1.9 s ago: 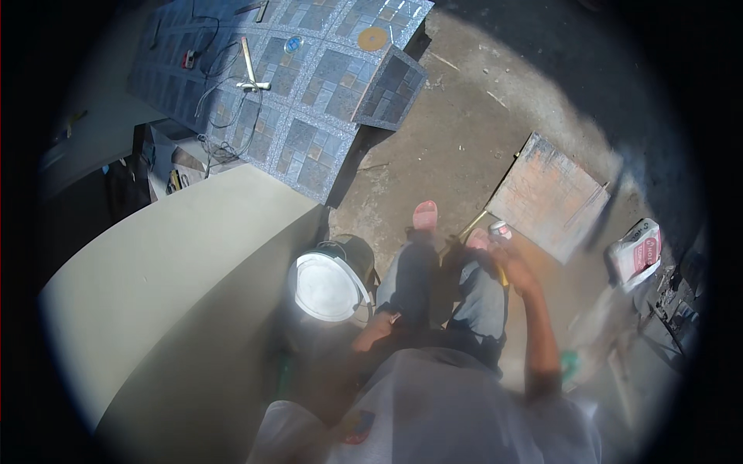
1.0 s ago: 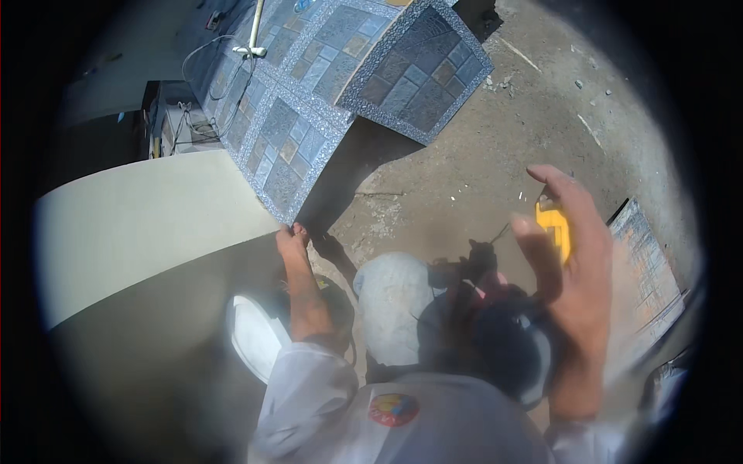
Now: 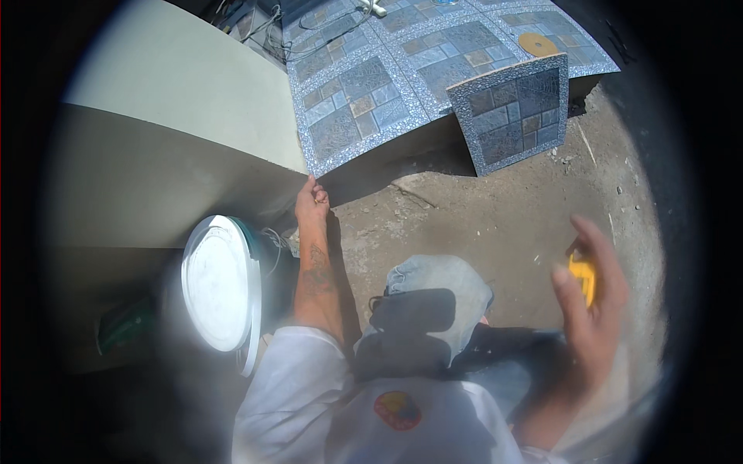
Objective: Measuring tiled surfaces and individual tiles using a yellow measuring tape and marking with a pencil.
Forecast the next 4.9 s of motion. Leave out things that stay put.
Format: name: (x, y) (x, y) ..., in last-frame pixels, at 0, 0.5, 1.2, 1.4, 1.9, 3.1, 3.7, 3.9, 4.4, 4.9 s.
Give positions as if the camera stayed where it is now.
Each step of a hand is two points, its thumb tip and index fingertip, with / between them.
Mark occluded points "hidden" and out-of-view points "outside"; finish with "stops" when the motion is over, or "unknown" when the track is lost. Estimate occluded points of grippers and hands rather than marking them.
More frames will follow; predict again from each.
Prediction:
yellow measuring tape: (582, 278) (533, 210) (523, 213) (521, 212) (539, 210) (586, 223) (587, 224) (583, 219) (572, 212) (562, 208)
left hand: (306, 177)/(310, 179) (304, 179)/(309, 182) (351, 158)/(365, 157) (415, 130)/(423, 130) (297, 190)/(308, 188) (438, 222)/(437, 215) (392, 190)/(392, 180) (386, 192)/(390, 181) (404, 192)/(405, 179) (433, 185)/(434, 172)
right hand: (548, 276)/(575, 227) (511, 206)/(527, 176) (503, 209)/(523, 178) (503, 209)/(522, 179) (518, 202)/(537, 179) (599, 177)/(580, 188) (598, 182)/(582, 192) (593, 174)/(578, 187) (578, 172)/(566, 182) (566, 166)/(556, 177)

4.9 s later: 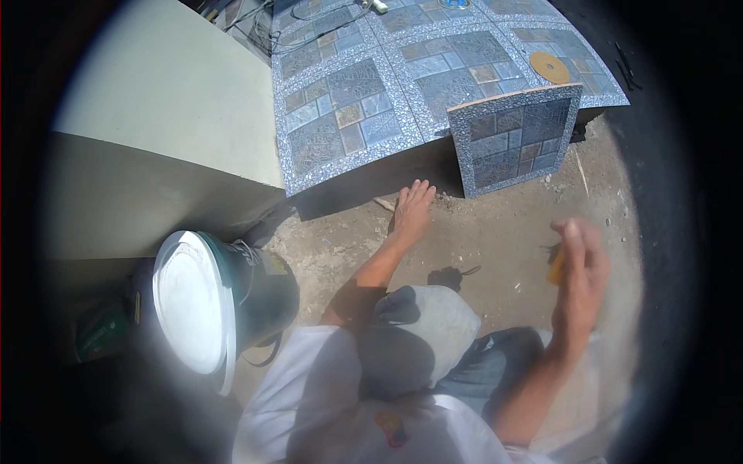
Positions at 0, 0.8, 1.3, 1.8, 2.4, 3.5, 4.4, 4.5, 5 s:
yellow measuring tape: (556, 267) (560, 264) (558, 272) (563, 277) (557, 263) (557, 265) (579, 293) (584, 294) (585, 261)
left hand: (416, 202)/(418, 189) (423, 203)/(431, 187) (321, 223)/(321, 217) (361, 216)/(361, 208) (424, 196)/(422, 186) (386, 212)/(386, 200) (419, 200)/(429, 185) (372, 207)/(379, 195) (405, 227)/(410, 208)
right hand: (568, 226)/(554, 231) (575, 226)/(563, 233) (571, 233)/(559, 237) (574, 240)/(563, 240) (567, 226)/(557, 230) (569, 231)/(558, 234) (590, 258)/(581, 255) (593, 261)/(584, 259) (579, 230)/(585, 225)

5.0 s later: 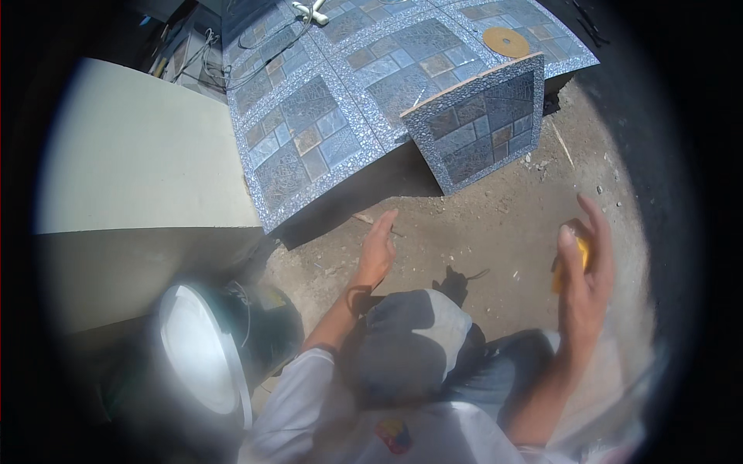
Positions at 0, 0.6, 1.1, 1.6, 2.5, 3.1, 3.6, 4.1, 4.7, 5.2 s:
yellow measuring tape: (577, 255) (534, 337) (520, 303) (574, 314) (517, 339) (520, 287) (544, 293) (533, 293) (507, 287) (526, 293)
left hand: (392, 237)/(393, 217) (344, 235)/(339, 226) (358, 224)/(353, 214) (350, 229)/(350, 213) (330, 248)/(329, 235) (375, 221)/(373, 209) (360, 215)/(356, 209) (367, 216)/(361, 210) (505, 289)/(505, 275) (369, 292)/(369, 292)
right hand: (564, 225)/(573, 213) (509, 331)/(533, 297) (498, 309)/(513, 279) (557, 314)/(567, 293) (497, 352)/(513, 321) (500, 294)/(511, 286) (528, 295)/(537, 287) (514, 297)/(527, 288) (480, 309)/(510, 265) (536, 292)/(536, 286)

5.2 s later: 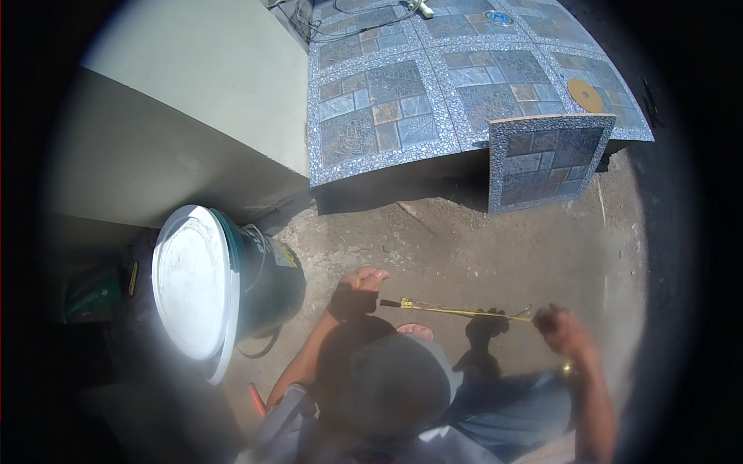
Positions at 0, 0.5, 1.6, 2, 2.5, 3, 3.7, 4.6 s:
yellow measuring tape: (543, 322) (563, 291) (598, 331) (637, 306) (642, 384) (618, 384) (560, 239) (521, 265)
left hand: (393, 282)/(392, 282) (498, 298)/(510, 275) (421, 271)/(413, 263) (432, 164)/(431, 157) (520, 157)/(533, 161) (465, 138)/(481, 139) (441, 141)/(426, 142) (435, 142)/(424, 141)
right hand: (550, 325)/(550, 321) (544, 291)/(537, 284) (587, 323)/(589, 325) (630, 305)/(626, 304) (639, 399)/(647, 395) (619, 396)/(622, 394) (606, 233)/(591, 234) (558, 251)/(549, 247)

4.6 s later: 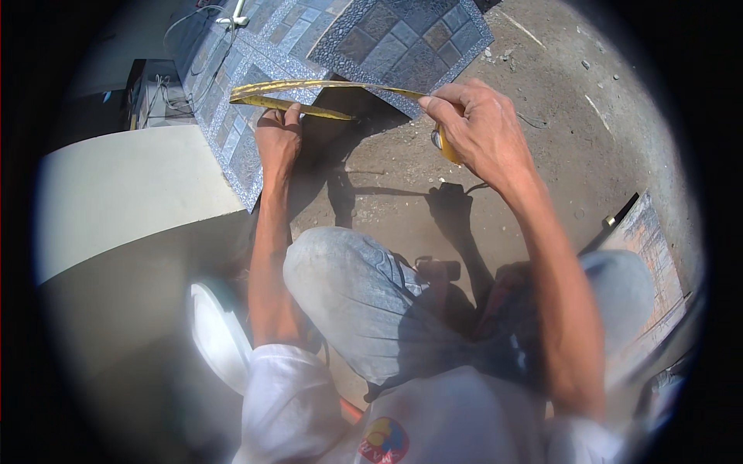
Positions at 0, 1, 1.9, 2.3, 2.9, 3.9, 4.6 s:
yellow measuring tape: (447, 143) (429, 144) (409, 146) (407, 141) (404, 140) (405, 134) (412, 134)
right hand: (433, 100)/(437, 104) (416, 106)/(425, 105) (410, 105)/(413, 111) stops

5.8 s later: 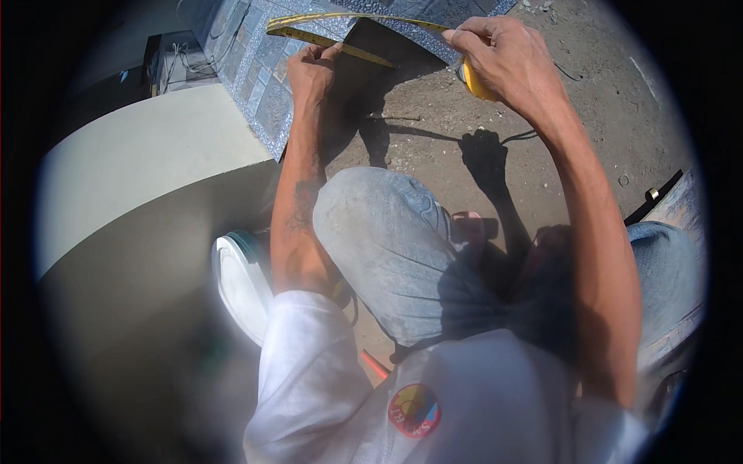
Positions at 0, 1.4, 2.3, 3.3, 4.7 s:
yellow measuring tape: (475, 79) (384, 124) (407, 102) (416, 103) (408, 108)
left hand: (340, 43)/(338, 48) (274, 166)/(272, 169) (272, 166)/(272, 167) stops
right hand: (448, 43)/(457, 38) (334, 102)/(346, 100) (341, 84)/(357, 77) unknown

